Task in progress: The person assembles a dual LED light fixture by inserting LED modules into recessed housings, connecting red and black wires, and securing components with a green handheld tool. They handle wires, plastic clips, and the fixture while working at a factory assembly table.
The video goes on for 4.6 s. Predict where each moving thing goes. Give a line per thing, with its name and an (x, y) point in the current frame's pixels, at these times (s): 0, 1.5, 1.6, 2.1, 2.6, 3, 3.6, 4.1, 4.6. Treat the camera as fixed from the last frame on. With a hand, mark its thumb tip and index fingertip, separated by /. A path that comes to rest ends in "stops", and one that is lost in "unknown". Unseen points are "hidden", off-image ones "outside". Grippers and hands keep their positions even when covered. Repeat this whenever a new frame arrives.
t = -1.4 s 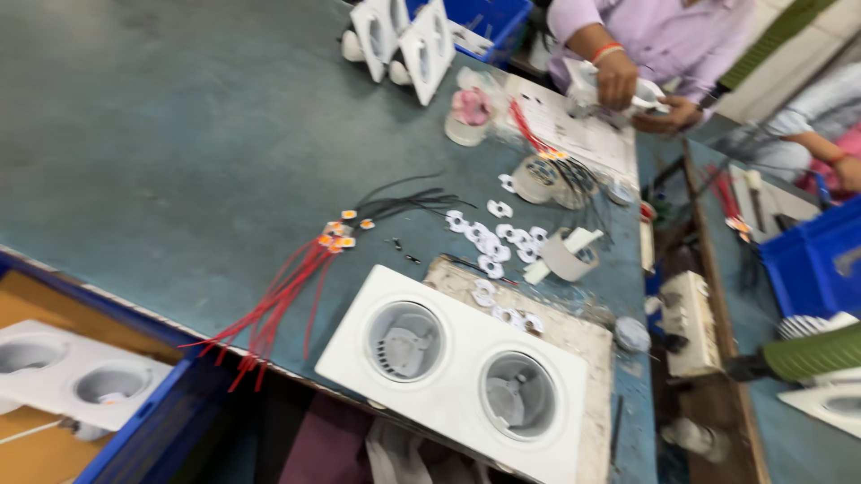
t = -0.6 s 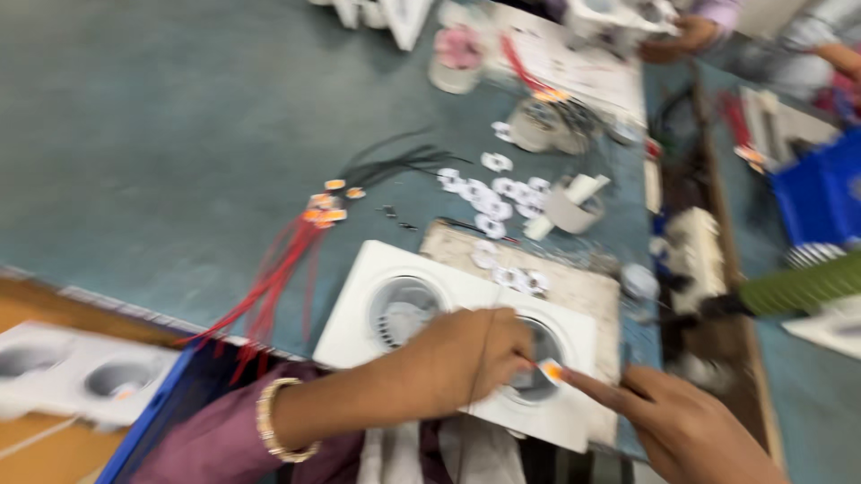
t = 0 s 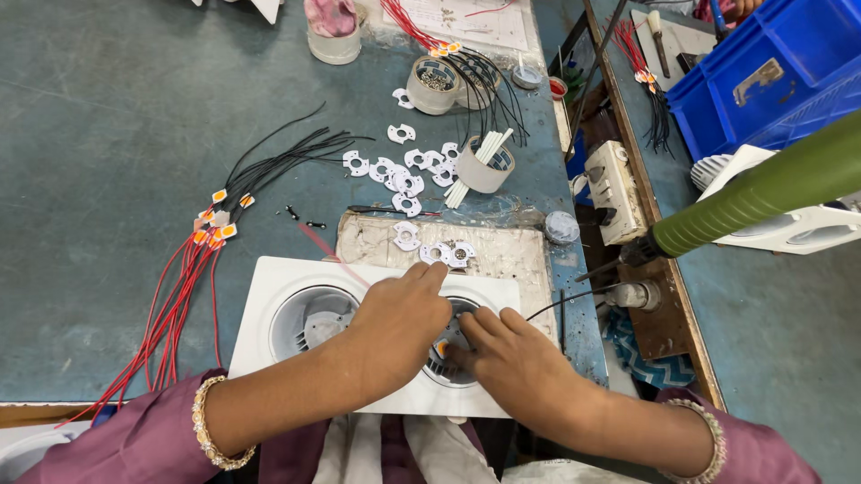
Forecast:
white plastic LED clip: (461, 253) (461, 253) (455, 255) (457, 259) (484, 252) (446, 347) (454, 360) (457, 355) (457, 353)
left hand: (417, 334)/(424, 325) (308, 332)/(306, 277) (295, 350)/(296, 293) (331, 329)/(327, 297) (301, 341)/(303, 306) (350, 329)/(343, 300) (423, 359)/(446, 337) (429, 345)/(429, 344) (430, 347)/(432, 342)
right hand: (488, 368)/(450, 343) (456, 277)/(466, 254) (452, 262)/(461, 252) (452, 264)/(466, 259) (494, 249)/(492, 247) (441, 351)/(448, 342) (538, 309)/(529, 321) (497, 325)/(486, 337) (492, 330)/(489, 345)

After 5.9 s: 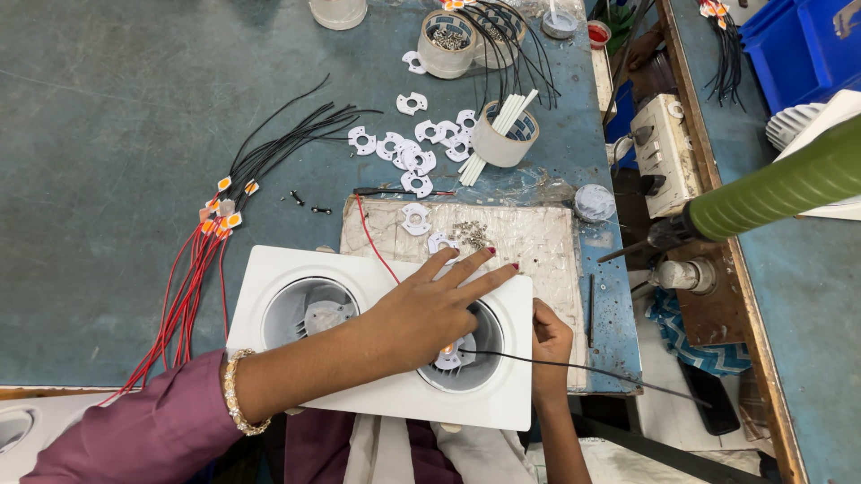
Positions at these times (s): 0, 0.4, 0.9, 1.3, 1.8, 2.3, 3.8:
white plastic LED clip: (456, 352) (459, 351) (450, 353) (443, 353) (437, 350) (436, 350) (443, 346)
left hand: (452, 337)/(444, 332) (439, 356)/(447, 331) (428, 358)/(442, 335) (424, 363)/(443, 333) (419, 365)/(437, 332) (418, 361)/(437, 332) (426, 357)/(440, 329)
right hand: (513, 317)/(508, 305) (508, 321)/(512, 297) (537, 297)/(540, 282) (531, 265)/(527, 254) (507, 263)/(507, 249) (514, 258)/(515, 253) (592, 277)/(600, 274)

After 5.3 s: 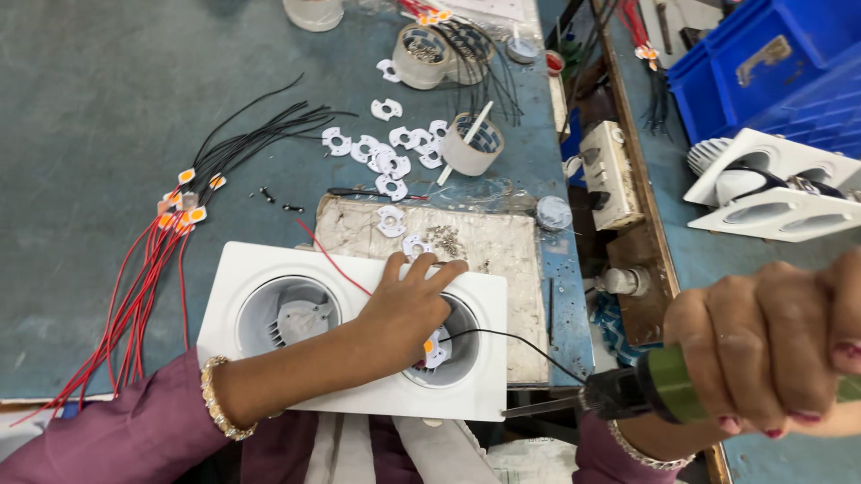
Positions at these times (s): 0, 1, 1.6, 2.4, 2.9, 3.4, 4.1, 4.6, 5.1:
LED module with red and black wires: (428, 347) (433, 357) (433, 358) (433, 346) (425, 328) (414, 320) (423, 344) stops
white plastic LED clip: (436, 348) (442, 357) (442, 358) (441, 348) (433, 331) (421, 323) (426, 343) stops
green electric screwdriver: (740, 376) (664, 291) (648, 314) (644, 270) (601, 244) (619, 249) (690, 237) (622, 211) (600, 206)
left hand: (413, 344)/(420, 328) (427, 343)/(432, 335) (429, 341)/(434, 336) (424, 349)/(431, 326) (415, 329)/(420, 318) (407, 328)/(411, 312) (419, 355)/(431, 320) (282, 371)/(298, 348) (300, 321)/(313, 300)
right hand: outside/(834, 350) (806, 353)/(612, 290) (767, 379)/(577, 302) (695, 342)/(524, 298) (668, 290)/(504, 264) (701, 287)/(525, 254) (708, 281)/(604, 227) (641, 243)/(553, 204) (616, 231)/(534, 199)

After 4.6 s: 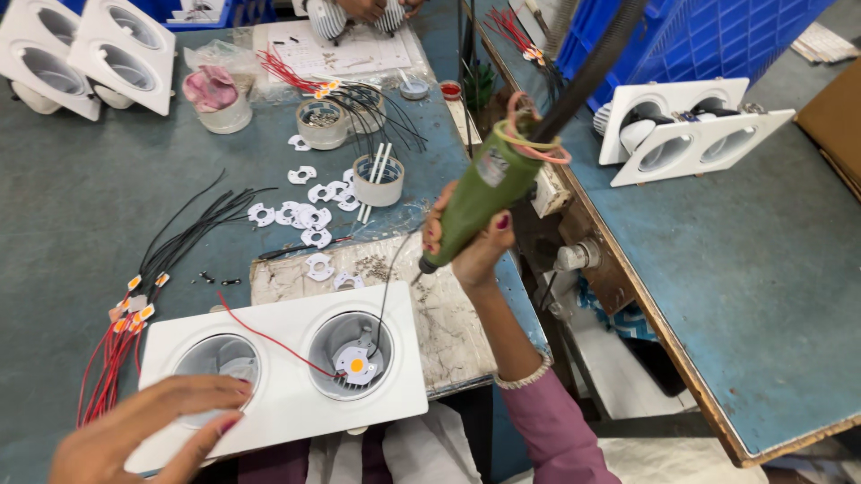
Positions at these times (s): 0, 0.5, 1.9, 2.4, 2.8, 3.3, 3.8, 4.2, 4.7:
white plastic LED clip: (357, 366) (357, 366) (357, 366) (357, 366) (364, 363) (374, 369) stops
green electric screwdriver: (482, 192) (463, 195) (614, 244) (525, 221) (483, 210) (499, 222) (464, 220) (435, 217) (395, 228)
left hand: (230, 426)/(238, 399) (238, 375)/(248, 353) (424, 416)/(425, 403) (372, 372)/(364, 345) (396, 420)/(363, 374) (405, 406)/(370, 370) (406, 409)/(367, 376) (407, 410)/(368, 379) (405, 406)/(366, 368)
right hand: (511, 214)/(443, 207) (486, 212)/(426, 208) (772, 232)/(584, 249) (665, 253)/(481, 247) (570, 230)/(444, 247) (583, 254)/(444, 268) (495, 263)/(400, 272) (447, 265)/(376, 275) (393, 278)/(342, 286)

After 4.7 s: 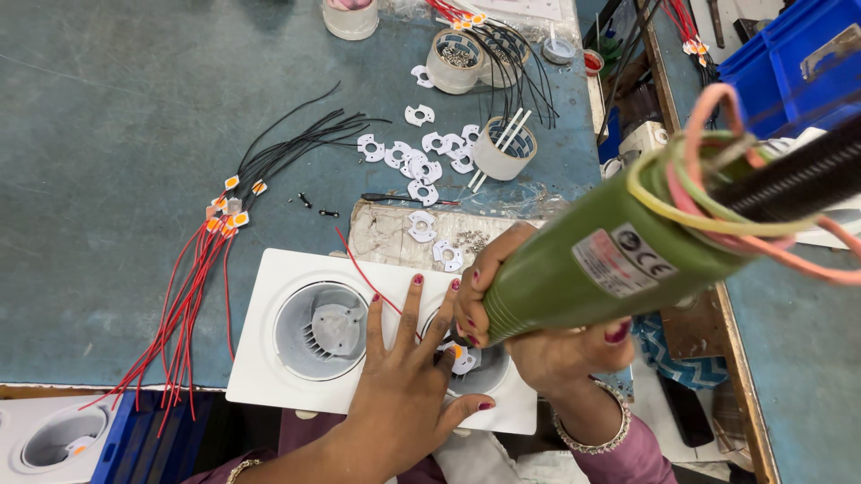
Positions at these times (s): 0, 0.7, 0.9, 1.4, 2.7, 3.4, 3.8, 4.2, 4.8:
white dual light fixture: (389, 339) (389, 339) (389, 339) (389, 339) (389, 339) (389, 339) (389, 339) (389, 339) (400, 325)
LED module with red and black wires: (456, 352) (456, 354) (454, 353) (450, 351) (440, 352) (434, 349) (433, 343) (428, 357) (409, 404)
white plastic LED clip: (461, 356) (461, 358) (458, 357) (453, 353) (443, 352) (436, 349) (435, 342) (430, 357) (407, 411)
green electric screwdriver: (612, 255) (716, 259) (711, 286) (657, 311) (589, 347) (505, 315) (505, 304) (553, 334) (808, 375)
left hand: (490, 406)/(447, 347) (488, 399)/(444, 351) (490, 401)/(446, 350) (495, 407)/(446, 355) (505, 410)/(455, 359) (506, 411)/(457, 364) (506, 420)/(457, 365) (501, 406)/(454, 358) (293, 307)/(265, 255)
right hand: (640, 337)/(489, 280) (746, 330)/(567, 271) (772, 355)/(581, 287) (692, 360)/(596, 296) (810, 475)/(633, 339) (787, 411)/(639, 310) (685, 367)/(605, 322) (755, 413)/(596, 305) outside/(851, 288)

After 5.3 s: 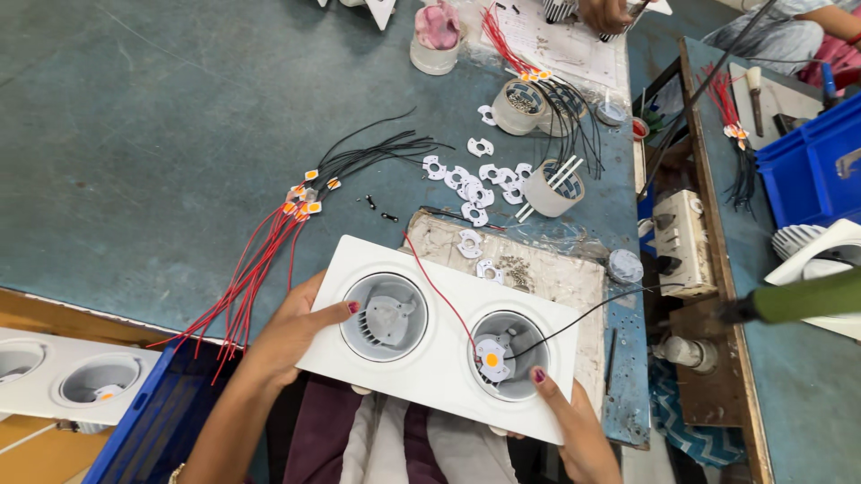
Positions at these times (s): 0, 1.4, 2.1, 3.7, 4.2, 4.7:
white dual light fixture: (444, 336) (491, 345) (497, 332) (459, 335) stops
small white paste applicator stick: hidden hidden hidden (625, 275) (618, 275) (642, 295)
left hand: (358, 308)/(366, 278) (412, 365)/(413, 306) (296, 196)/(289, 188) unknown
right hand: (541, 379)/(532, 368) (580, 377)/(574, 372) (624, 366)/(608, 362) (627, 276)/(629, 276) (626, 279)/(622, 280) (660, 312)/(651, 308)

